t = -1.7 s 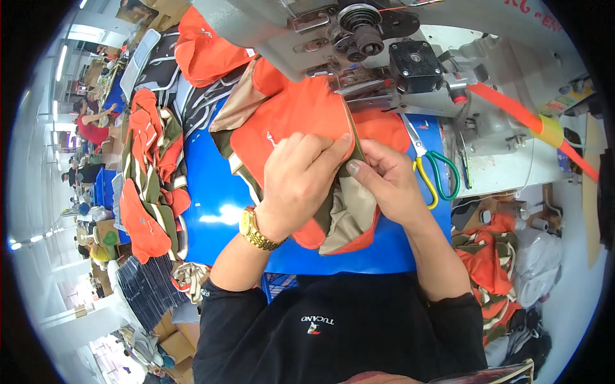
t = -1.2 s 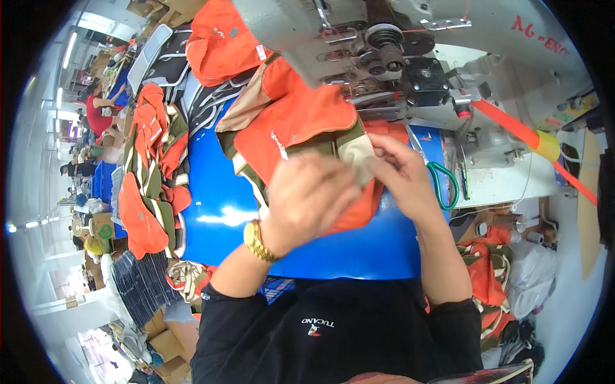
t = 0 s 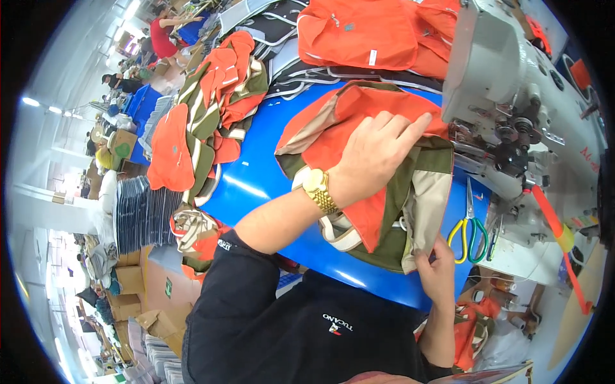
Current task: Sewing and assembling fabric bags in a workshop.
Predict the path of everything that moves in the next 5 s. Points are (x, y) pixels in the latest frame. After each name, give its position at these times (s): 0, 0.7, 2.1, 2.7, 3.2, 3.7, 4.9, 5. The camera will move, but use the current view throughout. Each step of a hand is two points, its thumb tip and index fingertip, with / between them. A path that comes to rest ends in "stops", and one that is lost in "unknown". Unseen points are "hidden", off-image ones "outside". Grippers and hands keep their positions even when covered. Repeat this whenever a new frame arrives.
orange fabric bag with olive and beige lining: (365, 173) (384, 167) (364, 170) (365, 168) (371, 166) (381, 167) (375, 160) (376, 158)
left hand: (404, 147)/(425, 121) (418, 165)/(438, 157) (433, 161)/(444, 155) (430, 159)/(443, 153) (419, 153)/(440, 148) (425, 156)/(441, 152) (437, 160)/(445, 152) (436, 161)/(444, 152)
right hand: (419, 251)/(420, 235) (428, 194)/(434, 174) (444, 179)/(447, 155) (444, 178)/(446, 154) (434, 180)/(436, 154) (434, 181)/(437, 153) (434, 203)/(432, 193) (435, 203)/(432, 193)

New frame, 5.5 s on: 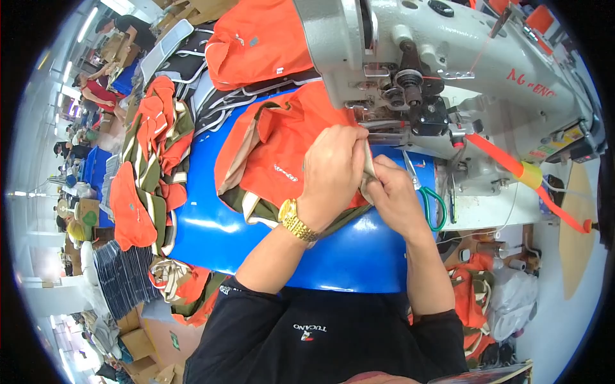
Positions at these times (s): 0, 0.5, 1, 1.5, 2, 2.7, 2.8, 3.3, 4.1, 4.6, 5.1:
orange fabric bag with olive and beige lining: (293, 161) (301, 176) (299, 203) (298, 203) (298, 205) (301, 200) (302, 200) (300, 200) (299, 205) (297, 208) (293, 207)
left hand: (358, 147)/(360, 134) (360, 230)/(346, 208) (385, 242)/(357, 189) (323, 201)/(336, 186) (341, 193)/(331, 180) (348, 257)/(343, 239) (342, 249)/(340, 236) (342, 245)/(331, 225) (356, 249)/(360, 221) (338, 211)/(352, 189) (358, 202)/(351, 185)
right hand: (370, 183)/(364, 179) (365, 192)/(365, 187) (364, 222)/(365, 203) (364, 261)/(360, 250) (369, 252)/(366, 240) (351, 275)/(352, 253) (350, 272)/(351, 251) (355, 263)/(353, 251) (363, 260)/(360, 241) (370, 209)/(377, 181) (367, 197)/(366, 179)

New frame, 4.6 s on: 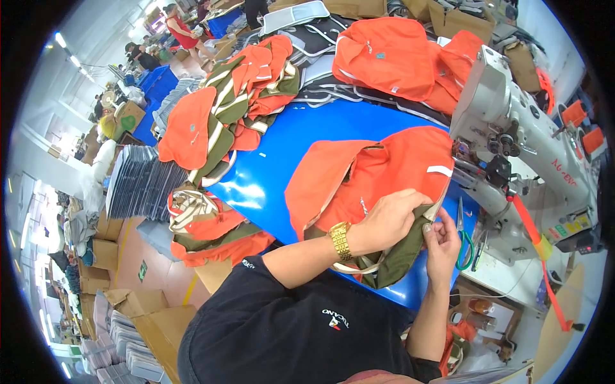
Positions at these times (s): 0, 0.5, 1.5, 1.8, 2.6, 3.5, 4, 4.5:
orange fabric bag with olive and beige lining: (372, 197) (370, 195) (388, 191) (390, 185) (385, 179) (383, 175) (398, 181) (398, 174)
left hand: (409, 211)/(428, 198) (427, 211)/(428, 196) (415, 216)/(430, 205) (423, 207)/(436, 194) (444, 197)/(440, 160) (422, 205)/(434, 190) (424, 204)/(437, 196) (431, 183)/(441, 176)
right hand: (425, 225)/(436, 207) (427, 213)/(430, 201) (426, 220)/(423, 212) (433, 210)/(429, 200) (435, 201)/(430, 195) (427, 211)/(433, 190) (426, 213)/(434, 190) (438, 191)/(438, 168)

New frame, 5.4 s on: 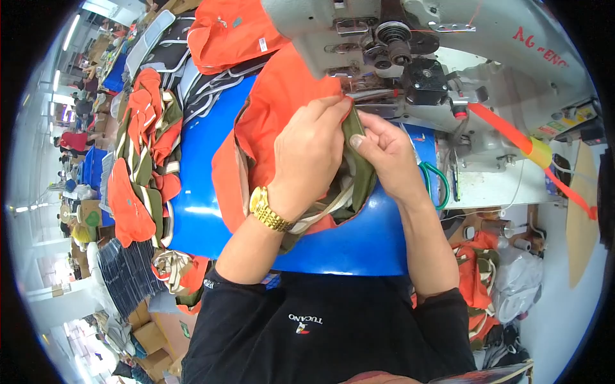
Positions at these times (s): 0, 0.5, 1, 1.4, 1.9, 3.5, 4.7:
orange fabric bag with olive and beige lining: (293, 144) (293, 139) (292, 142) (291, 141) (290, 138) (294, 146) (298, 181)
left hand: (337, 121)/(346, 106) (334, 130)/(344, 112) (327, 135)/(342, 119) (328, 121)/(345, 106) (311, 127)/(327, 115) (343, 126)/(346, 112) (345, 219)/(347, 210)
right hand: (352, 138)/(344, 111) (352, 143)/(340, 121) (351, 158)/(339, 151) (356, 149)/(345, 143) (359, 158)/(358, 161) (370, 165)/(365, 157) (368, 233)/(367, 231)

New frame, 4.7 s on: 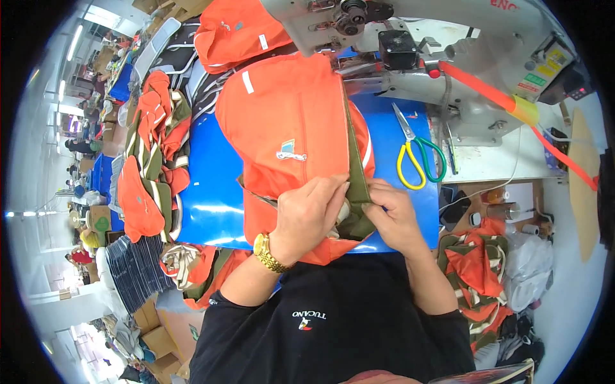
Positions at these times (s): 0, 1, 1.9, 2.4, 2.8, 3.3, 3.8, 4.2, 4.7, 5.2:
orange fabric bag with olive and beige lining: (296, 156) (297, 138) (292, 125) (287, 126) (287, 127) (285, 125) (296, 127) (296, 128) (290, 124) (289, 119)
left hand: (342, 188)/(343, 178) (350, 144)/(348, 135) (325, 135)/(314, 92) (322, 148)/(303, 100) (299, 131)/(301, 116) (319, 138)/(322, 102) (320, 148)/(336, 134) (329, 144)/(342, 124) (327, 145)/(338, 127) (329, 121)/(340, 103)
right hand: (366, 204)/(365, 202) (367, 174)/(364, 175) (366, 130)/(361, 106) (356, 119)/(337, 96) (351, 124)/(332, 110) (335, 136)/(351, 137) (352, 210)/(367, 199) (366, 158)/(372, 148) (357, 171)/(363, 178) (355, 146)/(354, 151)

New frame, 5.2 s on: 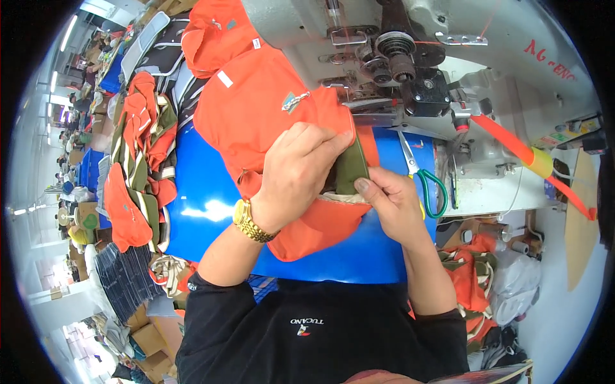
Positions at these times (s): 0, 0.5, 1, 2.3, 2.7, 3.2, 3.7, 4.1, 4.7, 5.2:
orange fabric bag with olive and beige lining: (286, 149) (277, 142) (274, 141) (283, 169) (286, 166) (286, 166) (287, 156) (295, 167) (310, 188) (309, 182)
left hand: (332, 154)/(346, 136) (321, 134)/(332, 118) (324, 132)/(342, 120) (316, 176)/(333, 152) (326, 162)/(342, 136) (323, 156)/(337, 133) (330, 150)/(331, 126) (327, 216)/(325, 210) (323, 220)/(347, 211) (316, 225)/(338, 213)
right hand: (358, 183)/(356, 186) (358, 159)/(361, 161) (354, 155)/(346, 162) (364, 193)/(346, 182) (359, 185)/(343, 169) (348, 149)/(331, 126) (350, 159)/(348, 153) (345, 233)/(341, 222) (349, 241)/(346, 231) (355, 245)/(347, 228)

